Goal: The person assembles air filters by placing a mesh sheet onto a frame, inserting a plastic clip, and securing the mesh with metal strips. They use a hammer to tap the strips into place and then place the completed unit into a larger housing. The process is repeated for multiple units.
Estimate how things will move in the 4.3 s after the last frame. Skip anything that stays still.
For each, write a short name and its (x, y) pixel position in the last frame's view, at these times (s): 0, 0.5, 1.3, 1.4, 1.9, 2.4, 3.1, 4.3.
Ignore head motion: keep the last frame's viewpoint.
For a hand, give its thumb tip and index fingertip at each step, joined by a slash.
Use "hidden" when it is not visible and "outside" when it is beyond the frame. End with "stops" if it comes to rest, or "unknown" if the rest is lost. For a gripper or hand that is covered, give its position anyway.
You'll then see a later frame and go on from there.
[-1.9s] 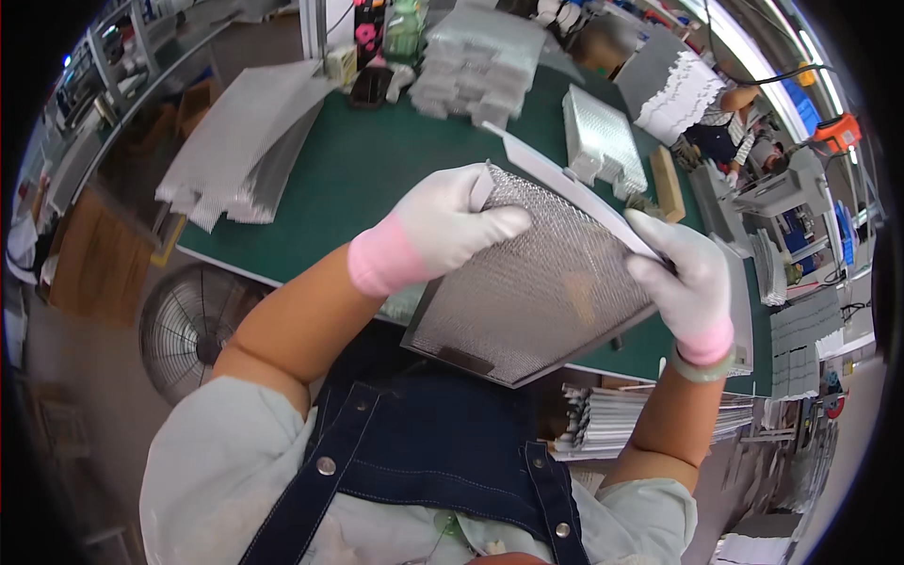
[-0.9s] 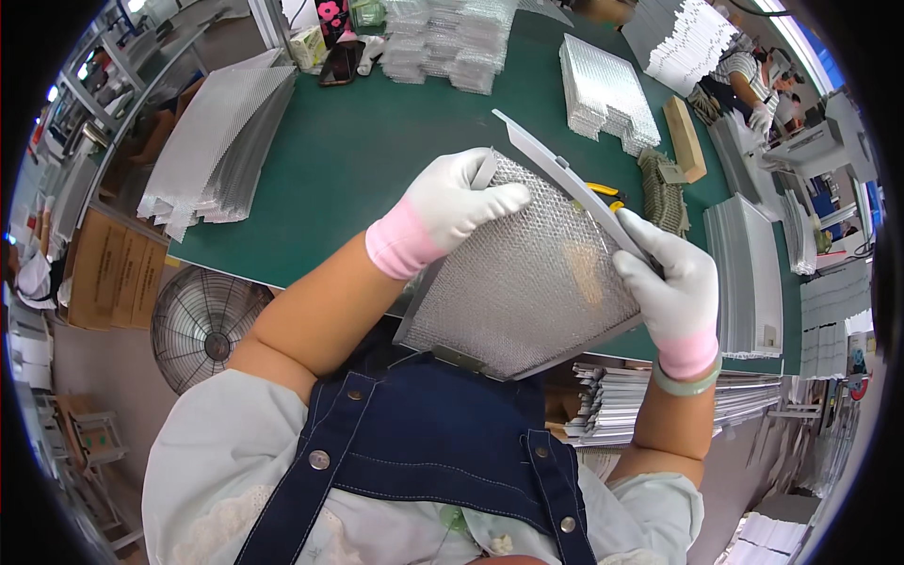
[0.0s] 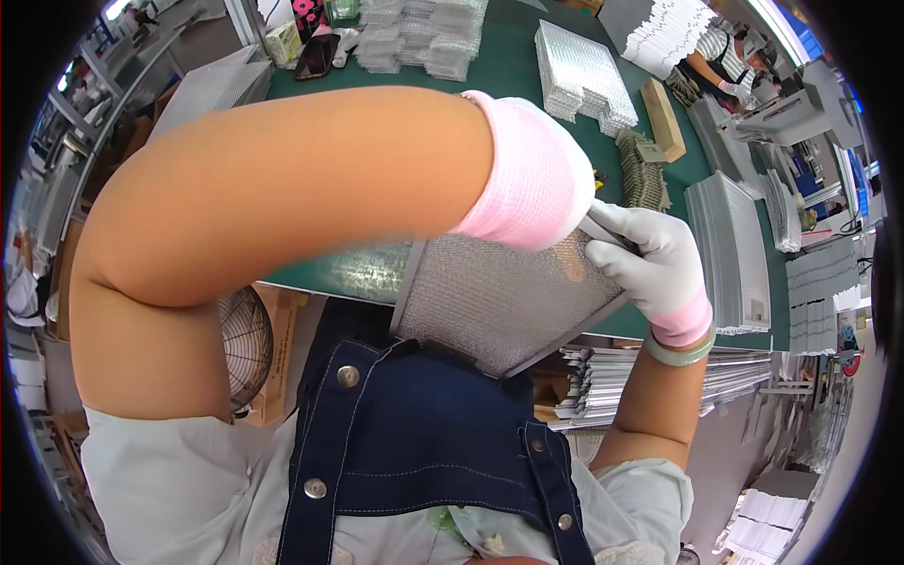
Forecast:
metal-framed mesh filter: (508, 280) (509, 277) (504, 269) (502, 268) (505, 260) (498, 277) (488, 277) (458, 133)
black-handled hammer: (585, 303) (585, 303) (585, 303) (585, 303) (585, 303) (585, 303) (585, 303) (580, 219)
left hand: (530, 216)/(524, 203) (529, 222)/(524, 185) (526, 190)/(508, 119) (518, 185)/(503, 118) (499, 186)/(497, 124) (504, 209)/(513, 169) (494, 219)/(497, 181) (556, 260)/(542, 207)
right hand: (596, 251)/(582, 205) (589, 244)/(604, 198) (598, 222)/(606, 206) (597, 221)/(606, 204) (591, 222)/(587, 186) (589, 243)/(582, 202) (566, 245)/(565, 201) (579, 240)/(595, 220)

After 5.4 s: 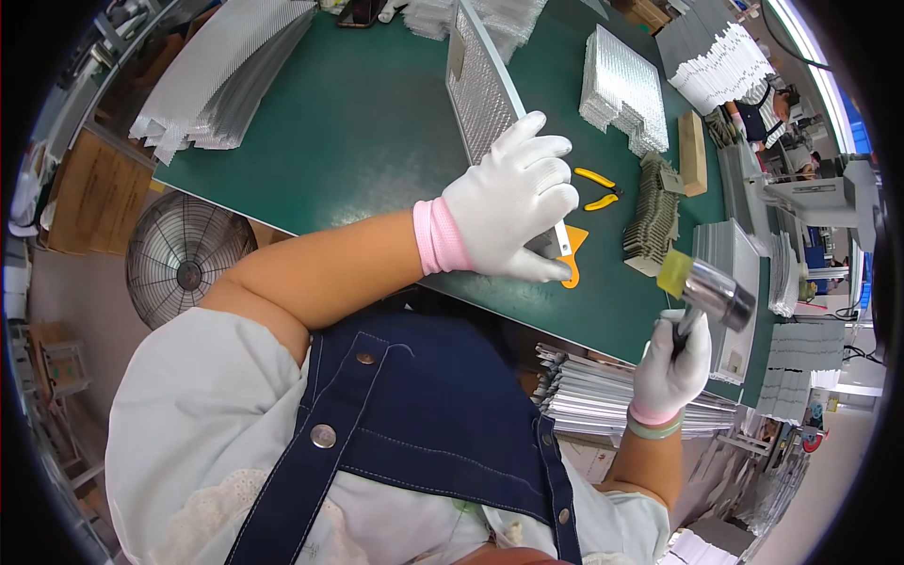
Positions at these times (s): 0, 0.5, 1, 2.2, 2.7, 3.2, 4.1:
metal-framed mesh filter: (492, 116) (495, 115) (481, 114) (566, 135) (563, 132) (567, 135) (561, 128)
black-handled hammer: (692, 314) (710, 299) (629, 254) (632, 313) stops
gray and orange hanging rivet gun: (836, 198) (836, 198) (836, 198) (801, 226) (790, 246) (759, 156) (758, 151)
left hand: (557, 271)/(567, 205) (562, 262)/(567, 210) (546, 270)/(549, 219) (613, 284)/(607, 244) (614, 281)/(602, 247) (622, 276)/(617, 237) (589, 283)/(611, 252)
right hand: (654, 321)/(672, 295) (677, 328)/(717, 292) (641, 302)/(649, 258) unknown

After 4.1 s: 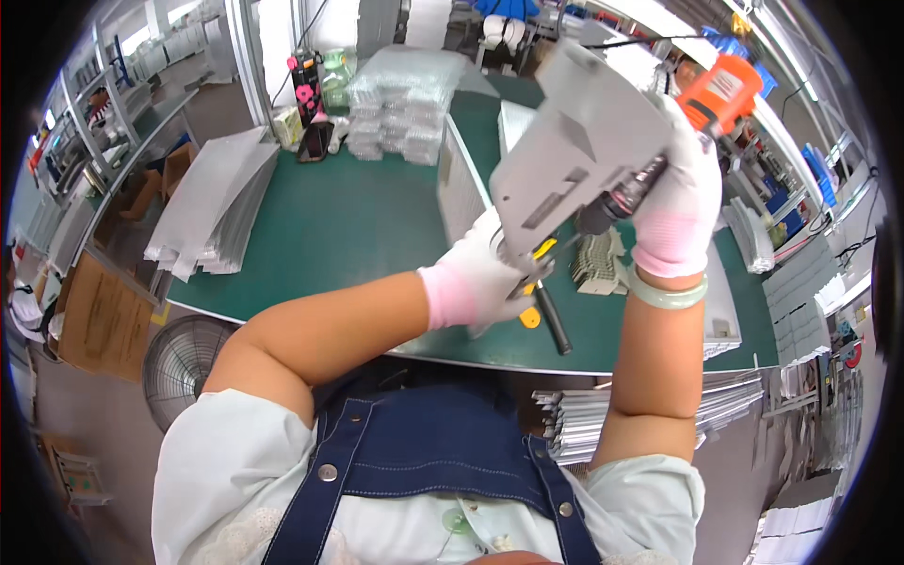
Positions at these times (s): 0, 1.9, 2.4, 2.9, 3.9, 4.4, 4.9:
metal-framed mesh filter: (466, 201) (538, 383) (514, 353) (514, 350) (493, 357) (492, 343) (583, 227)
gray and orange hanging rivet gun: (593, 141) (640, 246) (648, 199) (638, 197) (617, 191) (594, 134) (690, 84)
left hand: (525, 304)/(537, 276) (477, 363)/(478, 353) (509, 322)/(491, 309) (516, 317)/(504, 303) (502, 324)/(489, 309) (462, 314)/(473, 295) (528, 365)/(562, 318)
right hand: (677, 105)/(665, 96) (710, 211)/(706, 194) (762, 174)/(748, 123) (751, 161)/(731, 117) (648, 164)/(638, 135) (691, 84)/(691, 88) (589, 298)/(602, 276)

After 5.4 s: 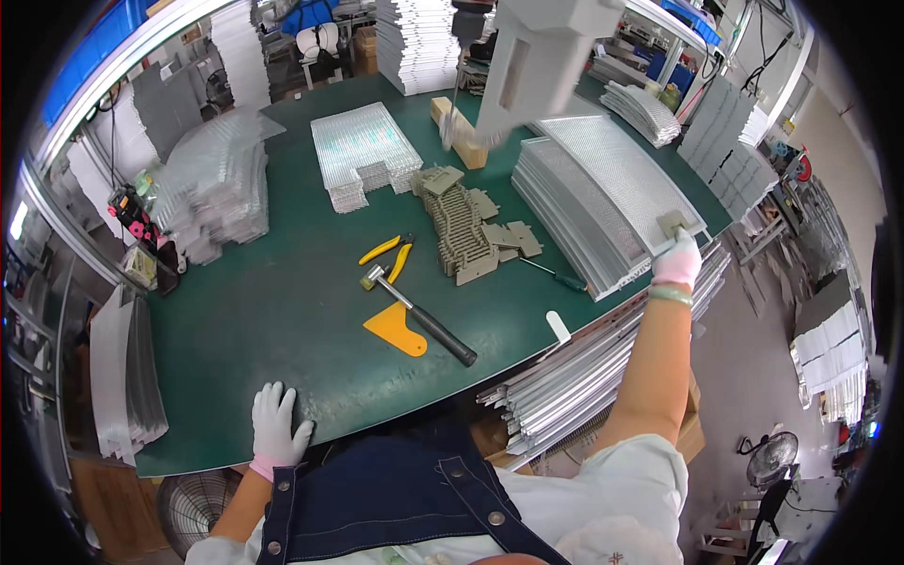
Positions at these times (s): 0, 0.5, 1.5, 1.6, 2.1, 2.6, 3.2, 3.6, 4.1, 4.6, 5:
metal-framed mesh filter: (621, 177) (603, 190) stops
left hand: (308, 427)/(288, 392) (306, 426)/(288, 393) (299, 418)/(287, 394) (298, 418)/(287, 394) (300, 421)/(286, 396) (299, 425)/(287, 401) (211, 396)/(192, 366) (91, 404)/(77, 397) (110, 425)/(100, 415) (126, 446)/(103, 421) (105, 433)/(101, 420)
right hand: (675, 231)/(668, 224) (678, 224)/(696, 228) (434, 365)/(447, 337) (434, 364)/(447, 337) (436, 368)/(446, 342) (433, 377)/(441, 350) (445, 368)/(451, 343) (452, 363)/(455, 340) (467, 354)/(466, 331) stops

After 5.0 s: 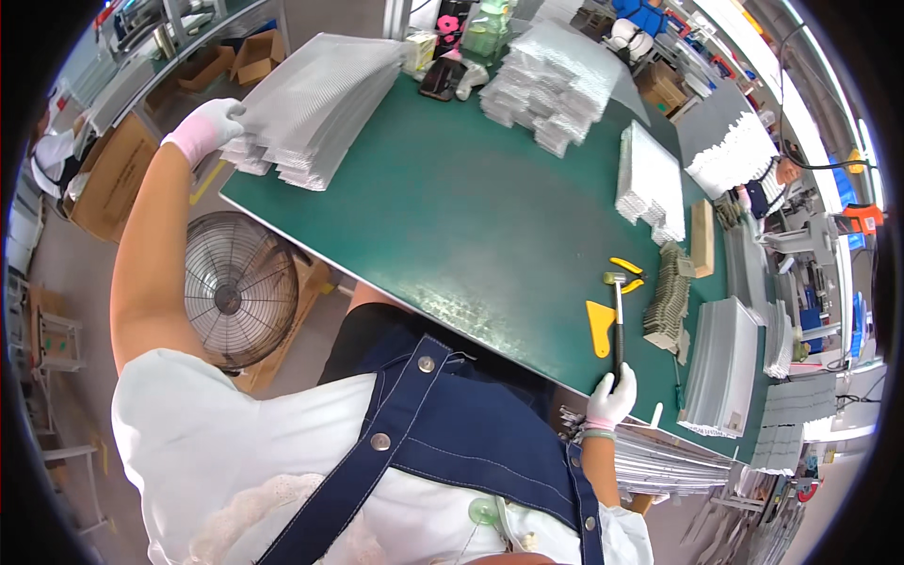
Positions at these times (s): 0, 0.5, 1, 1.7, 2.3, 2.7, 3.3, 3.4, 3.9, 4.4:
flat notched mesh sheet: (314, 96) (388, 15) (503, 241) (500, 253) stops
corrugated mesh sheet: (568, 65) (568, 65) (568, 65) (568, 65) (617, 47) (607, 51) (594, 48) (623, 45) (567, 81) (558, 87)
left hand: (238, 127)/(243, 113) (294, 97)/(319, 53) (460, 330)/(472, 309) (514, 254)/(530, 219) stops
right hand: (612, 377)/(625, 366) (605, 377)/(623, 366) (507, 344)/(521, 318) (628, 87)/(616, 99) (668, 72)/(654, 63) (655, 80)/(638, 72) (634, 73)/(616, 67) (638, 77)/(620, 71) (630, 95)/(616, 82) (608, 75)/(606, 64)

